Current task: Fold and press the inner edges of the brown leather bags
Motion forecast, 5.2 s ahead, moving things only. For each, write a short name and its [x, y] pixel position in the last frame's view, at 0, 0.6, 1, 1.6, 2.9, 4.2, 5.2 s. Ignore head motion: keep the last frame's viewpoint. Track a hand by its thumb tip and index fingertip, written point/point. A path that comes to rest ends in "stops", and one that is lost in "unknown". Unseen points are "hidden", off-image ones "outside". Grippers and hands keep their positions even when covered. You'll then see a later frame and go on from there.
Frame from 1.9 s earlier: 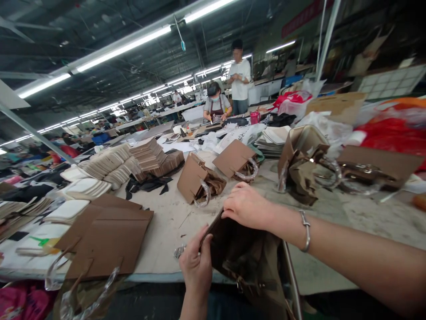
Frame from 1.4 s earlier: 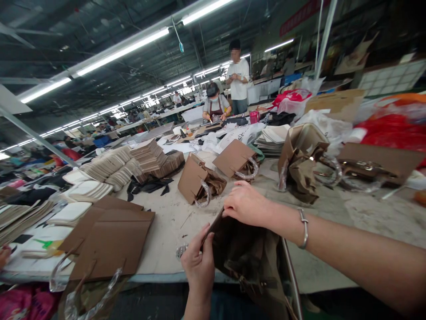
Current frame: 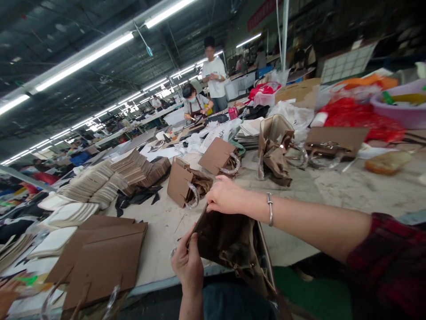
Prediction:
brown leather bag with olive lining: [233, 247] [232, 243] [232, 236] [232, 235] [230, 227] [230, 232] [241, 244]
left hand: [195, 235]/[194, 228] [204, 215]/[203, 225] [203, 212]/[201, 225] [204, 211]/[203, 223] [212, 200]/[210, 202] [219, 191]/[216, 190] [194, 228]/[195, 237]
right hand: [208, 209]/[213, 205] [210, 205]/[214, 201] [217, 194]/[218, 194] [216, 191]/[217, 191] [223, 183]/[223, 184] [256, 240]/[252, 199] [275, 202]/[259, 173]

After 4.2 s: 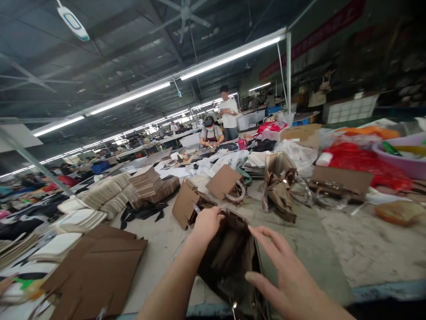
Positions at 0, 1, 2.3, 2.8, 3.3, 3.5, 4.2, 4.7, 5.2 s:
brown leather bag with olive lining: [230, 262] [239, 275] [233, 278] [232, 284] [232, 284] [232, 283] [229, 279] [229, 280] [239, 281]
left hand: [222, 217]/[220, 216] [195, 250]/[195, 261] [233, 226]/[228, 232] [232, 225]/[228, 230] [231, 225]/[227, 230] [231, 225]/[226, 229] [222, 225]/[219, 232] [222, 227]/[220, 232] [226, 232]/[226, 235]
right hand: [253, 271]/[251, 228] [274, 236]/[261, 205] [251, 231]/[246, 229] [246, 233]/[242, 227] [244, 230]/[245, 231] [243, 231]/[242, 228] [234, 228]/[239, 229] [230, 230]/[236, 228] [243, 235]/[250, 237]

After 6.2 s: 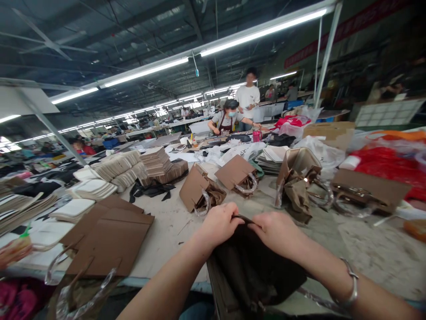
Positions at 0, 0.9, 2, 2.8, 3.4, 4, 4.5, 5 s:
brown leather bag with olive lining: [253, 271] [257, 268] [243, 277] [249, 275] [251, 273] [244, 277] stops
left hand: [242, 222]/[236, 217] [231, 222]/[227, 226] [221, 233]/[224, 218] [229, 225]/[229, 223] [229, 220]/[228, 221] [226, 217]/[229, 216] [224, 214]/[226, 218] [229, 218]/[230, 213]
right hand: [252, 224]/[258, 231] [242, 218]/[251, 224] [248, 221]/[251, 227] [249, 224]/[255, 227] [242, 222]/[247, 219] [239, 218]/[244, 219] [232, 214]/[236, 216] [246, 220]/[251, 222]

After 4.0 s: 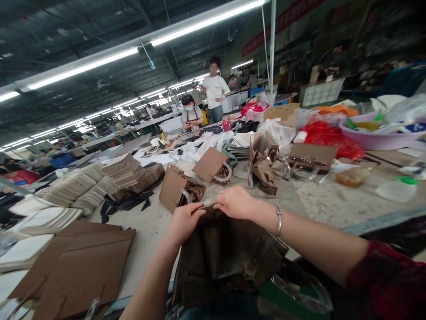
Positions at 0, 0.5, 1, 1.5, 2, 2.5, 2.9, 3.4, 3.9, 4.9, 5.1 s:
brown leather bag with olive lining: [226, 256] [227, 255] [228, 254] [225, 255] [227, 252] [232, 245] [236, 245] [236, 244] [236, 243] [238, 237] [234, 236]
left hand: [204, 209]/[207, 207] [201, 207]/[205, 209] [206, 209]/[208, 204] [203, 210]/[204, 210] [208, 212]/[206, 201] [212, 203]/[208, 207] [210, 214]/[208, 217] [213, 212]/[210, 216] [213, 210]/[210, 217] [213, 211]/[214, 214] [212, 211]/[217, 211]
right hand: [214, 206]/[221, 206] [209, 204]/[213, 205] [222, 206]/[227, 207] [223, 207]/[229, 208] [217, 208]/[222, 208] [221, 220]/[219, 208] [212, 219]/[214, 214] [215, 217]/[215, 217] [217, 219]/[215, 222] [221, 213]/[216, 204] [220, 211]/[213, 205]

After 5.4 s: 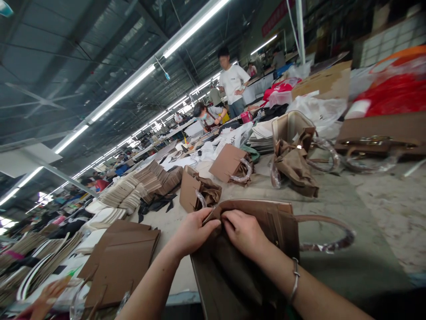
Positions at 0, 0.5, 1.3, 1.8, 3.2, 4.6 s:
brown leather bag with olive lining: [246, 258] [242, 259] [240, 254] [236, 255] stops
left hand: [217, 221]/[220, 219] [217, 220]/[220, 215] [211, 216]/[214, 212] [211, 221]/[215, 217] [210, 215]/[213, 219] [207, 206]/[208, 222]
right hand: [226, 221]/[220, 220] [226, 225]/[232, 224] [224, 226]/[222, 218] [218, 227]/[218, 225] [218, 233]/[216, 232] [220, 209]/[213, 208]

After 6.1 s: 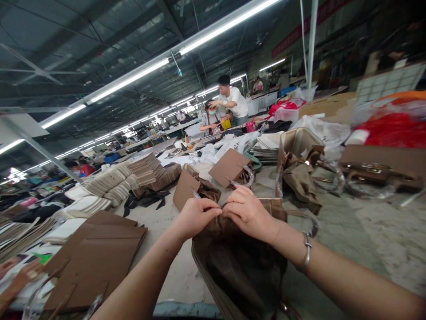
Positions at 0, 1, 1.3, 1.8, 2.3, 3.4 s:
left hand: [220, 211]/[222, 214] [220, 207]/[219, 219] [221, 217]/[218, 220] [219, 213]/[213, 224] [217, 214]/[215, 224] [216, 214]/[222, 214]
right hand: [228, 209]/[226, 216] [231, 209]/[227, 213] [226, 208]/[225, 212] [233, 211]/[228, 210] [230, 210]/[222, 197] [226, 223]/[225, 216]

